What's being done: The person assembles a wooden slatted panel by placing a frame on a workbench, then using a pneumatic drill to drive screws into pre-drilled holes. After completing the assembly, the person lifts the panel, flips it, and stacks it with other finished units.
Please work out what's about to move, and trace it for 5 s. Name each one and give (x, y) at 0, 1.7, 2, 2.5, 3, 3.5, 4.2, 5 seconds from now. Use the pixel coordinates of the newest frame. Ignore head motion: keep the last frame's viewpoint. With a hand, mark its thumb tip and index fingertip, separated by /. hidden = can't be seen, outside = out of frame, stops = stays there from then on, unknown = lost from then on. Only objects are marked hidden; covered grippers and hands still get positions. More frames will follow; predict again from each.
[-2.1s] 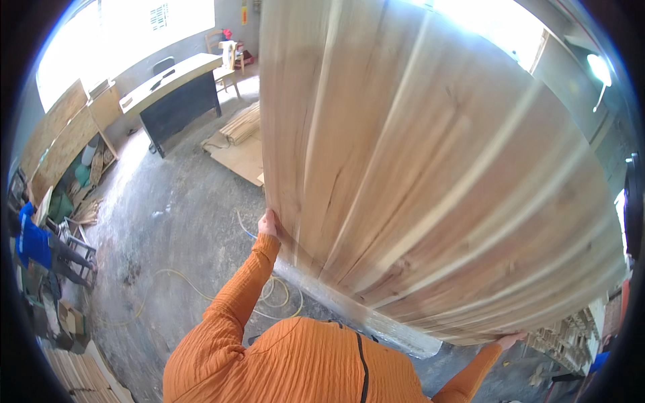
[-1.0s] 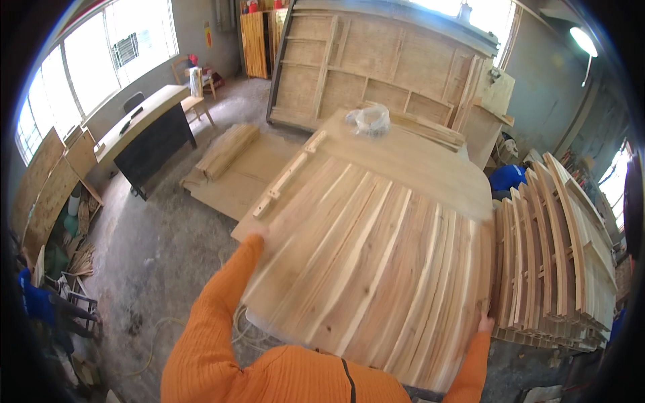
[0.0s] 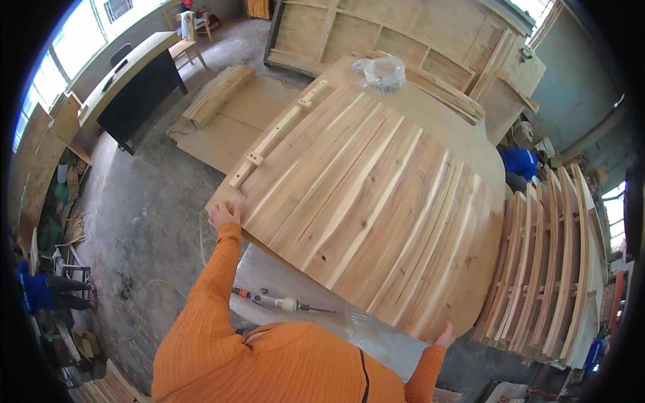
slatted wooden panel: (368, 207) (377, 180) (372, 194) (357, 179) (382, 181) stops
left hand: (241, 204)/(227, 203) (195, 338)/(194, 337) (147, 330)/(147, 329) (147, 320)/(148, 321) (128, 227)/(130, 229) (149, 170)/(150, 171) (228, 118)/(230, 119) (365, 58)/(368, 55)
right hand: (451, 320)/(448, 321) (286, 231)/(298, 212) (275, 236)/(297, 227) (269, 209)/(295, 215) (284, 172)/(301, 176) (285, 185)/(297, 182) (270, 183)/(280, 181) (309, 118)/(313, 121)

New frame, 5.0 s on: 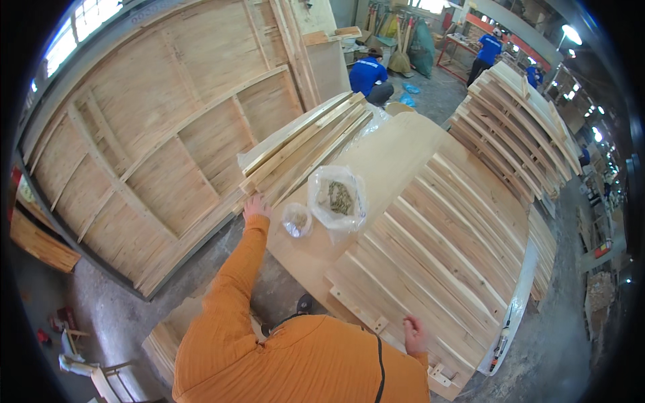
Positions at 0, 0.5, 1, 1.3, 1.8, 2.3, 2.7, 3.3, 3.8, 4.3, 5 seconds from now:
wooden rail with drilled holes: hidden hidden (313, 146) (314, 146) (318, 140) (313, 151) (308, 168) (409, 183) (441, 252) (432, 250) (429, 248)
wooden rail with drilled holes: hidden hidden hidden hidden hidden (330, 166) (355, 168) (472, 247) (484, 299) (481, 298) (479, 295)
left hand: (268, 204)/(263, 196) (279, 175)/(268, 162) (288, 202)/(274, 193) (290, 198)/(277, 186) (294, 189)/(287, 171) (307, 190)/(313, 196) (293, 209)/(300, 211) (371, 265)/(375, 231) (403, 291)/(416, 271) (396, 293)/(406, 270) (397, 279)/(394, 265)
right hand: (409, 323)/(409, 318) (381, 309)/(384, 304) (375, 303)/(376, 299) (370, 303)/(373, 298) (368, 302)/(370, 297) (323, 217)/(313, 219) (346, 198)/(332, 204) (442, 313)/(441, 302) (455, 339)/(467, 328) (448, 340)/(462, 330) (445, 340)/(458, 329)

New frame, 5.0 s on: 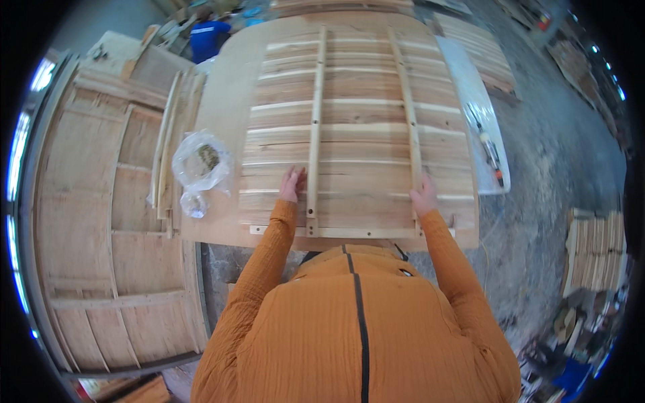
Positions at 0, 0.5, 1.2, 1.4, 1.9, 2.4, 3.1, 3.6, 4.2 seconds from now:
left hand: (304, 173)/(298, 163) (325, 186)/(317, 162) (318, 188)/(309, 162) (317, 189)/(308, 163) (211, 156)/(211, 149) (229, 165)/(216, 146) (213, 151)/(214, 151) (198, 143)/(199, 142) (191, 145)/(190, 143)
right hand: (414, 191)/(421, 171) (418, 192)/(425, 172) (417, 191)/(424, 172) (417, 191)/(424, 171) (446, 192)/(454, 182) (443, 197)/(448, 187) (431, 207)/(432, 199) (434, 200)/(435, 194) (504, 196)/(501, 193)

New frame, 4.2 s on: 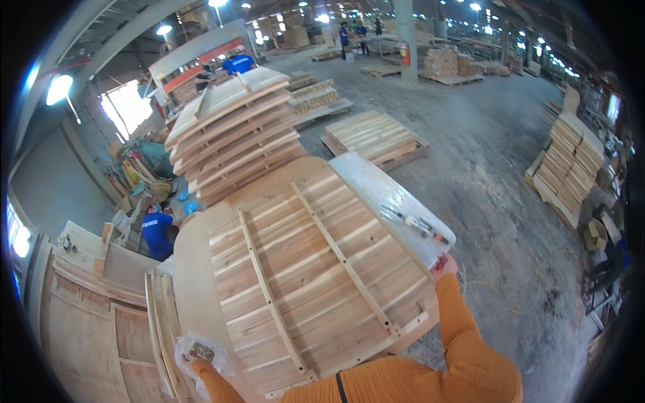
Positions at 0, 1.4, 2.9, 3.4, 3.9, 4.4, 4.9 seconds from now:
pneumatic drill with hose: (423, 228) (409, 198) (330, 359) (239, 396) (220, 392) (219, 378) (217, 372)
handful of screws: (195, 354) (268, 317) (279, 343) (239, 377) (227, 372) (241, 356) (239, 362)
left hand: (181, 350)/(179, 348) (263, 306)/(263, 303) (271, 331)/(275, 331) (231, 364)/(234, 365) (219, 356)/(225, 362) (231, 346)/(238, 348) (230, 349)/(235, 359)
right hand: (445, 251)/(440, 252) (403, 192)/(406, 187) (322, 363)/(309, 336) (240, 399)/(224, 377) (225, 392)/(211, 371) (225, 376)/(217, 352) (224, 373)/(218, 349)

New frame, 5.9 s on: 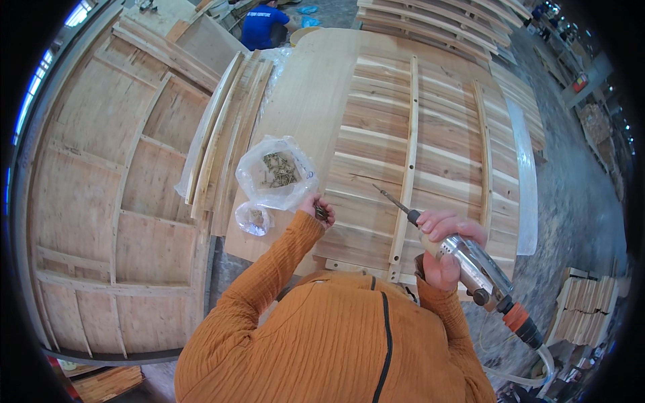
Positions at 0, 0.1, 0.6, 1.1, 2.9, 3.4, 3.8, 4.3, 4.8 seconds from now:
pneumatic drill with hose: (471, 266) (472, 267) (473, 267) (472, 263) (538, 318) (539, 301) (529, 268) (515, 265) (512, 269)
left hand: (318, 192)/(323, 201) (318, 192)/(326, 199) (323, 189)/(324, 196) (272, 176)/(270, 174) (454, 240)/(455, 236) (478, 258)/(479, 252) (478, 271)/(483, 266) (474, 250)/(466, 228) (473, 253)/(467, 231)
right hand: (448, 261)/(465, 224) (449, 262)/(466, 225) (449, 261)/(465, 225) (448, 259)/(465, 223) (523, 313)/(533, 291) (523, 293)/(534, 275) (513, 267)/(520, 254) (500, 265)/(507, 253) (496, 269)/(503, 255)

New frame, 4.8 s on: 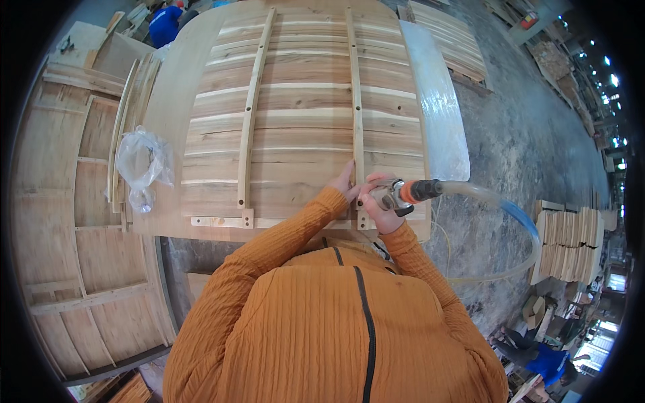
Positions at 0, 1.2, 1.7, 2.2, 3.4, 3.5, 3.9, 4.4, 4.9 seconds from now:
pneumatic drill with hose: (393, 195) (282, 202) (181, 200) (142, 209) (154, 200) (155, 204) (160, 214) (166, 233) (180, 242)
handful of screws: hidden (238, 198) (194, 197) (151, 179) hidden hidden hidden hidden hidden
left hand: (362, 186)/(351, 163) (238, 182)/(243, 179) (191, 182)/(199, 176) (154, 168)/(156, 171) (165, 155)/(165, 149) (166, 155)/(164, 148) (168, 153)/(167, 149) (184, 153)/(187, 151) (222, 178)/(229, 176)
right hand: (364, 198)/(370, 178) (245, 212)/(255, 167) (166, 209)/(172, 170) (138, 207)/(141, 167) (148, 197)/(152, 166) (149, 199)/(152, 168) (152, 209)/(157, 175) (159, 225)/(162, 193) (173, 231)/(170, 200)

